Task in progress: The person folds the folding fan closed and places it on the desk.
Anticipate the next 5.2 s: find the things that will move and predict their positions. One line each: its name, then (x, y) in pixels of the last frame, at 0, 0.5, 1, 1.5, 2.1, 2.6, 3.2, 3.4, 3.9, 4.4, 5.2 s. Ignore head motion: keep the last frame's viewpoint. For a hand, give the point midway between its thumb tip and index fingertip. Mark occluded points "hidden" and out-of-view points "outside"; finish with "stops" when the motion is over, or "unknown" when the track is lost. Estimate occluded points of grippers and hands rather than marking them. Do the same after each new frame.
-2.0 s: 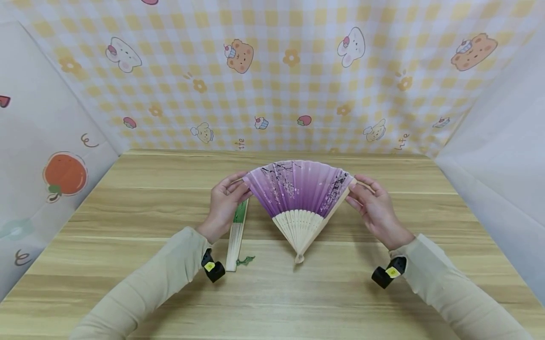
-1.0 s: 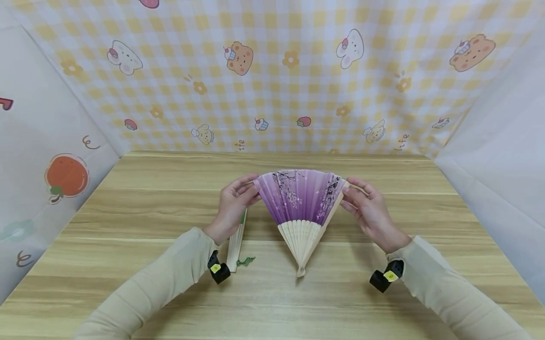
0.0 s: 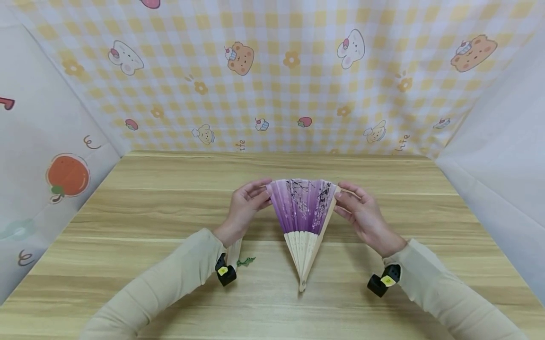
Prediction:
purple folding fan: (302, 228) (302, 231) (301, 234) (302, 236) (302, 238) (300, 237) (297, 237) (297, 237) (297, 239) stops
left hand: (267, 187) (271, 188) (274, 189) (278, 190) (279, 190) (280, 192) (278, 191) (278, 190) (282, 193) (284, 193) (289, 195)

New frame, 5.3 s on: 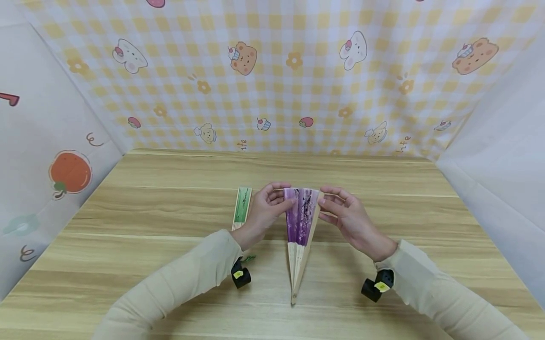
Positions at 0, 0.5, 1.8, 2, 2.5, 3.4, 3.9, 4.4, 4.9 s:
left hand: (290, 194) (288, 191) (296, 193) (297, 193) (299, 193) (302, 199) stops

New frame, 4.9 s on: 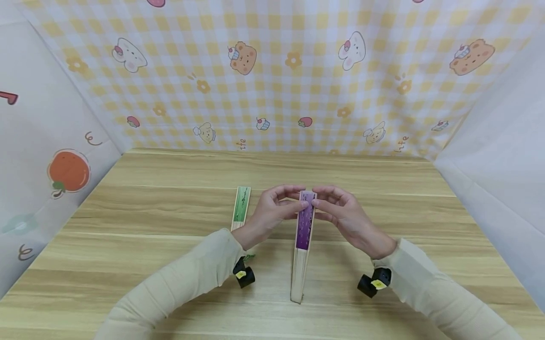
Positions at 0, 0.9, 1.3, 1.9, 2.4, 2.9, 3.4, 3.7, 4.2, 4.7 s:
purple folding fan: (302, 246) (301, 245) (300, 246) (300, 245) (294, 240) (290, 232) (288, 225) stops
left hand: (302, 197) (301, 197) (300, 198) (297, 197) (292, 193) (287, 188) (282, 185) stops
right hand: (312, 197) (310, 197) (310, 197) (307, 196) (300, 192) (293, 187) (288, 186) stops

